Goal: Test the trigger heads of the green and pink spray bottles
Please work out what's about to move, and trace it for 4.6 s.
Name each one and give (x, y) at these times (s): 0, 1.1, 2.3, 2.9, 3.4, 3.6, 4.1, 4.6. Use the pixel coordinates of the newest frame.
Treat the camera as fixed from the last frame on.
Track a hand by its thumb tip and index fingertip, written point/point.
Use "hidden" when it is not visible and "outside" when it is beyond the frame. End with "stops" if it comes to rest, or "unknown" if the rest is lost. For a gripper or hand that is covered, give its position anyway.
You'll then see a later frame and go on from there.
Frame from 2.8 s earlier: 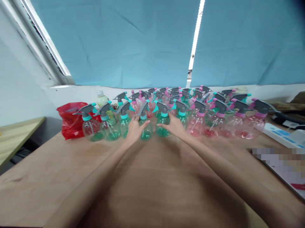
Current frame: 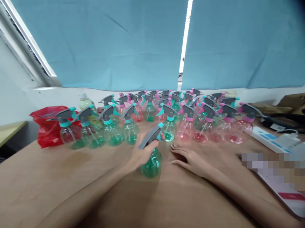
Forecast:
left hand: (157, 142)/(164, 139) (160, 144)/(167, 133) (160, 145)/(164, 143) (160, 144)/(165, 136) (161, 144)/(165, 137) (161, 144)/(165, 138) (160, 146)/(162, 143) (159, 145)/(165, 137)

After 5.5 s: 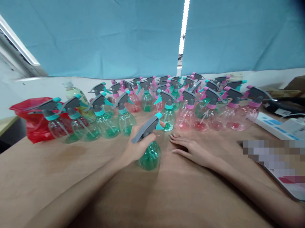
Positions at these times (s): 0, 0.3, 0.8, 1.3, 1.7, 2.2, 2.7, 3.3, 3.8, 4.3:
green spray bottle: (150, 149) (150, 151) (149, 151) (151, 150) (151, 150) (150, 150) (150, 150) (150, 148) (148, 149) (143, 142)
left hand: (155, 136)/(161, 129) (156, 137)/(163, 132) (156, 139)/(159, 136) (157, 135)/(162, 132) (158, 135)/(162, 131) (157, 136)/(163, 131) (157, 136)/(161, 135) (157, 131)/(158, 132) (155, 132)/(159, 130) (152, 136)/(149, 122)
right hand: (174, 152)/(169, 141) (174, 152)/(169, 140) (174, 153)/(169, 140) (174, 153)/(169, 141) (174, 153)/(168, 140) (174, 153)/(169, 140) (174, 153)/(169, 141) (174, 152)/(169, 140) (165, 163)/(163, 139) (145, 147)/(151, 132)

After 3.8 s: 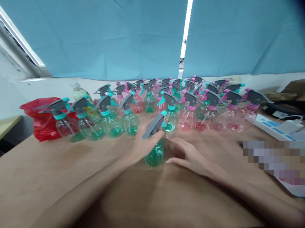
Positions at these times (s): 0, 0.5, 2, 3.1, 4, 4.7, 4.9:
green spray bottle: (154, 146) (151, 139) (145, 120) (149, 117) stops
green spray bottle: (171, 117) (171, 117) (171, 117) (172, 122) (171, 150) (163, 146) (164, 145)
left hand: (159, 131)/(163, 129) (156, 134)/(153, 122) (135, 146)/(137, 144) (140, 144)/(140, 142) (174, 133)/(178, 120) (169, 134)/(174, 123) (169, 134)/(174, 124)
right hand: (169, 161)/(166, 138) (149, 145)/(154, 131) (144, 125)/(152, 112) (165, 122)/(174, 113) (183, 163)/(176, 143) (177, 141)/(172, 143) (177, 144)/(168, 142)

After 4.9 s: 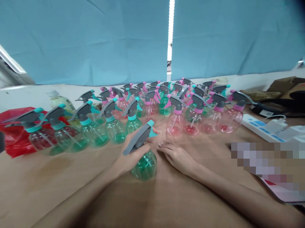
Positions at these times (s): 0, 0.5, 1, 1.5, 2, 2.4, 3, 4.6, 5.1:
left hand: (151, 145)/(157, 134) (148, 148)/(153, 143) (149, 147)/(157, 133) (150, 147)/(158, 131) (149, 148)/(157, 139) (148, 147)/(153, 141) (149, 144)/(157, 130) (149, 151)/(154, 147) (150, 150)/(159, 134)
right hand: (165, 152)/(157, 150) (160, 156)/(157, 151) stops

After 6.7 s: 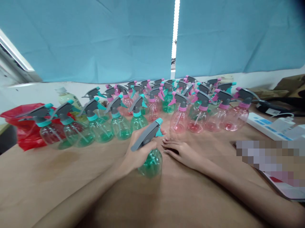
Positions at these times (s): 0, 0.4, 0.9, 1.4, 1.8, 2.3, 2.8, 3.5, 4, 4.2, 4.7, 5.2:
green spray bottle: (150, 156) (150, 156) (149, 155) (150, 154) (150, 154) (150, 154) (149, 154) (151, 153) (155, 133) (158, 124) (158, 122) (158, 120)
left hand: (156, 143)/(162, 136) (156, 142)/(159, 140) (154, 141)/(159, 138) (155, 142)/(157, 136) (155, 141)/(158, 136) (155, 141)/(157, 138) (154, 139)/(160, 132) (158, 134)/(158, 121) (152, 136)/(144, 122) (157, 144)/(157, 148) (161, 147)/(161, 153) (166, 156)/(169, 150)
right hand: (167, 151)/(160, 147) (167, 152)/(160, 147) (167, 152)/(160, 147) (167, 152)/(160, 147) (167, 152)/(160, 147) (167, 152)/(160, 146) (166, 152)/(160, 147) (147, 176)/(155, 138) (155, 139)/(161, 123) (154, 132)/(162, 119) (153, 128)/(162, 115) (186, 118)/(191, 114)

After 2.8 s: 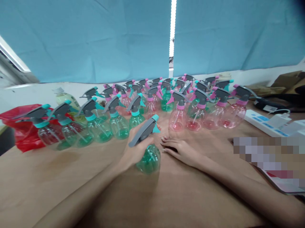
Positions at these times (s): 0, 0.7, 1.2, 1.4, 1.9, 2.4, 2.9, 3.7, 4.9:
green spray bottle: (148, 153) (149, 151) (153, 131) (156, 123) (156, 120) stops
pink spray bottle: (178, 116) (178, 116) (178, 116) (178, 116) (178, 116) (178, 116) (180, 113) (189, 129) (145, 161)
left hand: (153, 138)/(159, 130) (157, 133)/(156, 120) (151, 135)/(142, 121) (156, 143)/(156, 147) (160, 146)/(160, 151) (165, 154)/(168, 149) (170, 161)/(172, 148) (167, 150)/(168, 146) (148, 142)/(155, 135)
right hand: (165, 150)/(159, 146) (146, 174)/(154, 136) (154, 138)/(159, 122) (153, 131)/(161, 118) (152, 126)/(160, 114) (184, 116)/(189, 112) (174, 116)/(183, 102) (184, 132)/(192, 120) (174, 164)/(170, 149)

